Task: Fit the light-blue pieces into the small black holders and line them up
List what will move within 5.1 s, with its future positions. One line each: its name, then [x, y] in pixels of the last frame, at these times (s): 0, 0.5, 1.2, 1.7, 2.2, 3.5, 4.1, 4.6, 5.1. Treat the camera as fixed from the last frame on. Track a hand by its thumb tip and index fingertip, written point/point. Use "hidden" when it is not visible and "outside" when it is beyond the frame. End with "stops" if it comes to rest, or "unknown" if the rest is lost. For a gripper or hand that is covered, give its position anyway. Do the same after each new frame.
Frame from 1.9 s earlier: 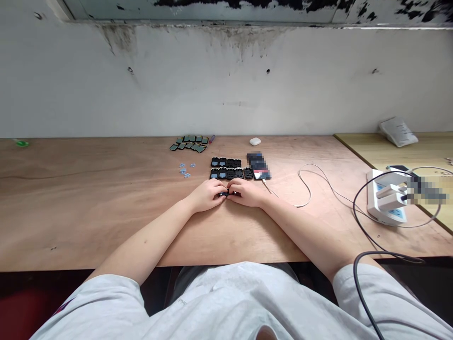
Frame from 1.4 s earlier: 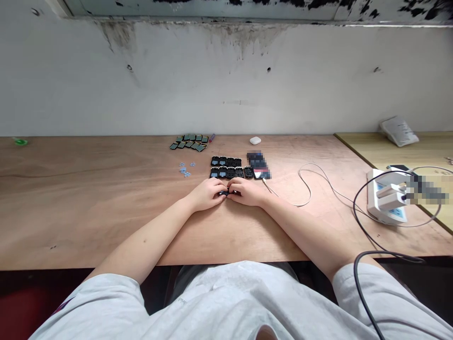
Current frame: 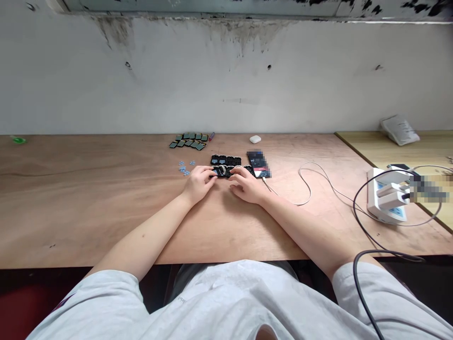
small black holder: [220, 171] [203, 163] [206, 161] [212, 160] [216, 161] stops
small black holder: [214, 160] [214, 160] [214, 160] [219, 160] [224, 161] stops
small black holder: [222, 160] [222, 160] [222, 160] [226, 160] [231, 160] stops
small black holder: [230, 161] [230, 161] [230, 161] [234, 160] [239, 160] stops
small black holder: [249, 170] hidden hidden hidden hidden [224, 188] stops
light-blue piece: hidden hidden hidden hidden hidden [202, 171] [209, 178] [225, 188] [224, 187]
left hand: [215, 177]/[216, 177] [202, 168]/[202, 169] [205, 164]/[205, 165] [211, 166]/[211, 163] [209, 167]/[211, 162] [200, 173]/[198, 174] [207, 177]/[208, 177] [223, 185]/[228, 186] [223, 193]/[228, 190]
right hand: [233, 186]/[228, 182] [235, 183]/[231, 179] [237, 180]/[235, 179] [250, 174]/[244, 168] [248, 175]/[246, 174] [229, 194]/[228, 192] stops

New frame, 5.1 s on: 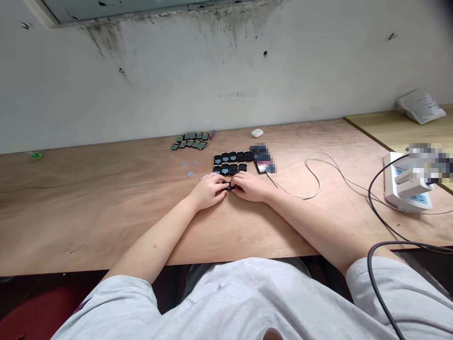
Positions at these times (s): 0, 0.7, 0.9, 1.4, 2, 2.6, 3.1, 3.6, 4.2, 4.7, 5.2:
small black holder: [230, 187] [229, 186] [231, 187] [230, 187] [227, 187] [227, 186] [228, 184] [208, 166] [205, 170] [209, 171] [211, 172]
light-blue piece: [227, 185] [227, 184] [227, 185] [227, 187] [227, 187] [226, 186] [228, 184] [206, 167] [208, 171] [209, 173] [212, 174]
left hand: [226, 191]/[231, 188] [225, 191]/[232, 188] [224, 190]/[232, 187] [225, 190]/[231, 188] [214, 180]/[218, 173] [196, 171]/[198, 163] [223, 190]/[227, 185] [206, 172]/[205, 171] [207, 176]/[205, 174] [210, 178]/[210, 175] [210, 179]/[211, 175]
right hand: [234, 190]/[232, 189] [234, 189]/[232, 188] [234, 190]/[232, 188] [234, 189]/[231, 188] [235, 190]/[232, 188] [234, 190]/[232, 189] [235, 187]/[234, 185] [236, 184]/[230, 179] [235, 187]/[231, 187] [235, 187]/[233, 190] [235, 187]/[233, 190]

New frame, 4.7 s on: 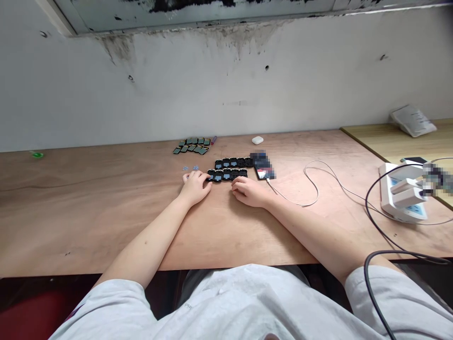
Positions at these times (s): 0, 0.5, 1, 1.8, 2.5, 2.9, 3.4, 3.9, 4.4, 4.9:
left hand: [210, 182]/[211, 179] [211, 183]/[212, 180] [212, 185]/[214, 180] [211, 184]/[213, 179] [211, 185]/[214, 180] [211, 184]/[214, 180] [197, 182]/[201, 174] [196, 179]/[196, 177] [191, 177]/[195, 175] [194, 177]/[197, 172]

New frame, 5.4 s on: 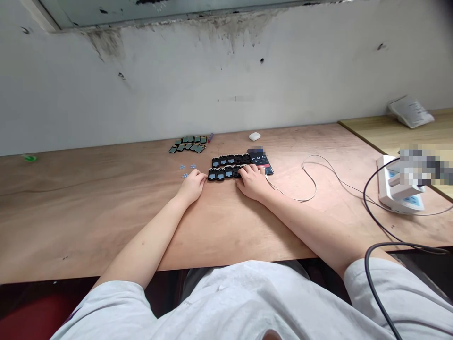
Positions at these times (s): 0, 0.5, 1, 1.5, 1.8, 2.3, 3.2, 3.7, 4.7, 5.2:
small black holder: [246, 159] [245, 158] [238, 174] [229, 195] [226, 195] [228, 194] [228, 193] [228, 192] [228, 192] [222, 181]
light-blue piece: hidden hidden [204, 172] [213, 179] [224, 192] hidden hidden hidden [225, 192] [220, 181]
left hand: [205, 178]/[208, 178] [203, 176]/[207, 174] [203, 175]/[202, 177] [212, 182]/[213, 182] [221, 192]/[224, 193] [224, 194]/[228, 196] [223, 199]/[224, 198] [223, 199]/[229, 198] [223, 198]/[228, 196] [217, 186]/[219, 186]
right hand: [239, 179]/[239, 175] [236, 174]/[240, 165] [238, 174]/[243, 174] [228, 202]/[226, 201] [231, 199]/[225, 197] [232, 197]/[226, 194] [230, 198]/[226, 192] [230, 198]/[226, 192] [232, 197]/[227, 192] [232, 189]/[226, 179]

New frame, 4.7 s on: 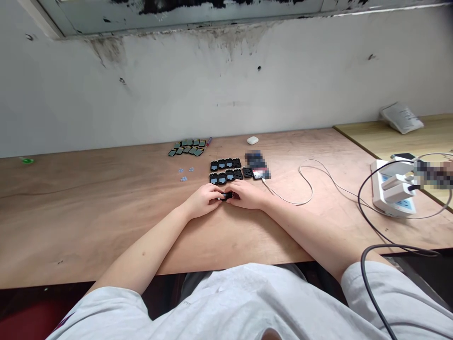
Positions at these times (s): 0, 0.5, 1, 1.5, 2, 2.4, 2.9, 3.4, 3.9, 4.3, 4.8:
small black holder: [226, 195] [220, 184] [205, 163] [211, 164] stops
small black holder: [247, 173] [247, 173] [247, 173] [241, 181] [234, 189] [229, 195] [224, 193] [229, 193] stops
light-blue piece: [224, 195] [218, 184] [216, 178] [214, 172] [212, 167] stops
light-blue piece: hidden hidden hidden hidden hidden hidden [211, 185] [227, 192] [229, 191] hidden hidden
left hand: [221, 201]/[226, 200] [215, 190]/[218, 190] [206, 168]/[206, 168] [212, 168]/[213, 168] [182, 177]/[185, 172] [185, 178]/[185, 179] [208, 186]/[208, 185] [224, 194]/[226, 196] [226, 196]/[231, 197] stops
right hand: [230, 200]/[225, 196] [230, 193]/[224, 182] [232, 193]/[226, 189] [238, 177]/[240, 172] [239, 179]/[242, 177] [228, 197]/[228, 195] [230, 198]/[226, 194] [232, 196]/[229, 192] [234, 195]/[229, 191] stops

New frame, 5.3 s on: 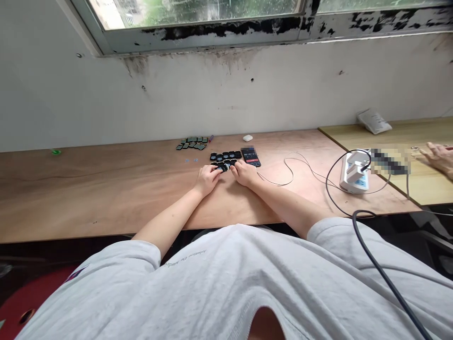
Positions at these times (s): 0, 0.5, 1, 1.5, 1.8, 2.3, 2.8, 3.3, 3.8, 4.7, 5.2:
small black holder: [238, 155] [238, 155] [238, 155] [237, 153] [237, 154] [239, 156] [237, 163] [233, 171] [230, 180] stops
small black holder: [222, 167] [205, 169] [210, 167] [214, 167] stops
light-blue piece: hidden hidden hidden hidden hidden hidden hidden [195, 159] [200, 161] [219, 168] [230, 173]
left hand: [218, 174]/[221, 172] [207, 172]/[206, 171] [210, 173]/[211, 171] [212, 173]/[213, 164] [193, 164]/[189, 158] [195, 161]/[195, 159] [195, 161]/[197, 159] [194, 160]/[194, 162] [198, 162]/[201, 160] [228, 179]/[235, 176] [227, 179]/[233, 177]
right hand: [231, 167]/[235, 170] [230, 167]/[236, 175] [232, 165]/[237, 172] [234, 159]/[237, 161] [233, 157]/[236, 157] [235, 159]/[238, 161] [235, 167]/[236, 165] [234, 173]/[236, 173] [235, 179]/[230, 179] stops

